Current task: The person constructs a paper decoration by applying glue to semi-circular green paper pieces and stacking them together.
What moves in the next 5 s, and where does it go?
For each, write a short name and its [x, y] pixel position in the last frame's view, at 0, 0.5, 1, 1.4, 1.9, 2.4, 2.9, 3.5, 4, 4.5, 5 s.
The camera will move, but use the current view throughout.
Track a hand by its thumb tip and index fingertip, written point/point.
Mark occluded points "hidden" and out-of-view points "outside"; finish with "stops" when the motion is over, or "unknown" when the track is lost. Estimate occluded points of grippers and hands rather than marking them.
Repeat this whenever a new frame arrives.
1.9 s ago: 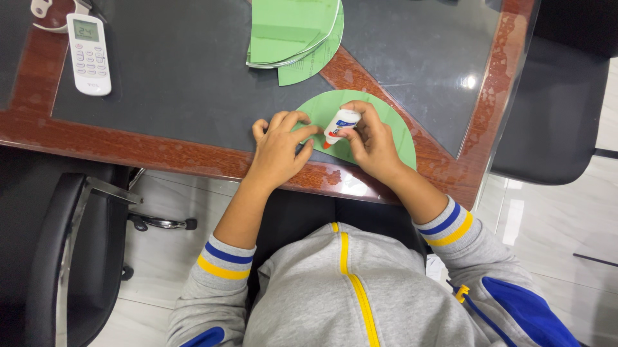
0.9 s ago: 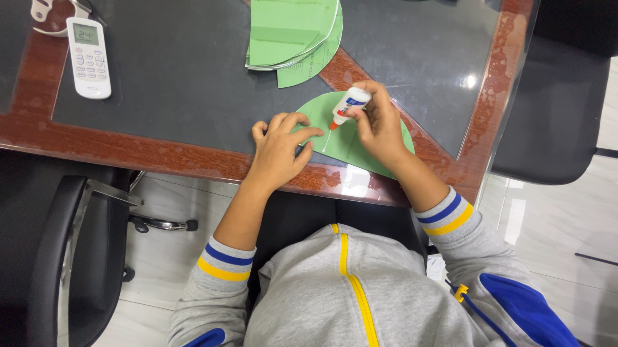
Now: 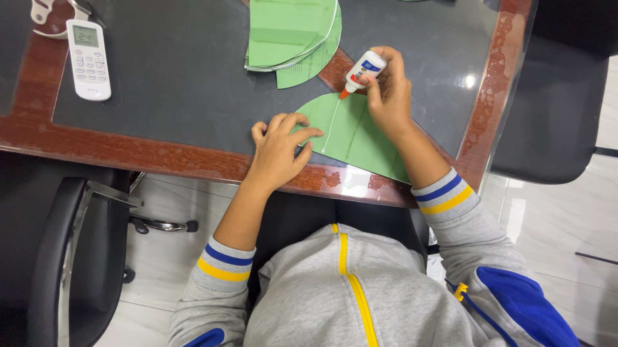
white glue bottle with orange tip: [365, 70] [420, 113] [402, 147] [396, 149] [403, 134] [413, 107] [422, 90] [438, 91] [444, 81] stops
green semicircular paper piece: [290, 20] [290, 20] [290, 20] [290, 20] [290, 20] [290, 20] [290, 20] outside outside [353, 17] [360, 108]
left hand: [310, 146]/[320, 138] [309, 144]/[318, 135] [310, 143]/[319, 135] [310, 144]/[319, 135] [310, 144]/[320, 135] [311, 145]/[320, 136] [311, 145]/[321, 136] [257, 22]/[242, 26] outside [356, 77]/[272, 1] [300, 106]/[288, 77]
right hand: [364, 75]/[373, 52] [418, 116]/[430, 99] [400, 150]/[414, 131] [395, 152]/[408, 134] [401, 135]/[416, 118] [411, 110]/[426, 94] [423, 91]/[439, 76] [449, 85]/[441, 78] [464, 84]/[423, 82] [408, 107]/[427, 72] [426, 150]/[435, 126]

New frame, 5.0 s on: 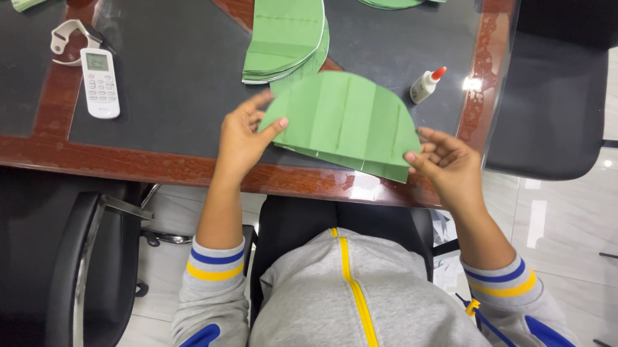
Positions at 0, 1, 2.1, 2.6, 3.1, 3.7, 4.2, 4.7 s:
green semicircular paper piece: [342, 116] [345, 134] stops
left hand: [284, 117]/[272, 91] [291, 120]/[286, 119] stops
right hand: [411, 153]/[418, 129] [405, 167]/[410, 153] [398, 171]/[405, 160] [397, 170]/[401, 164] [393, 181]/[391, 167] stops

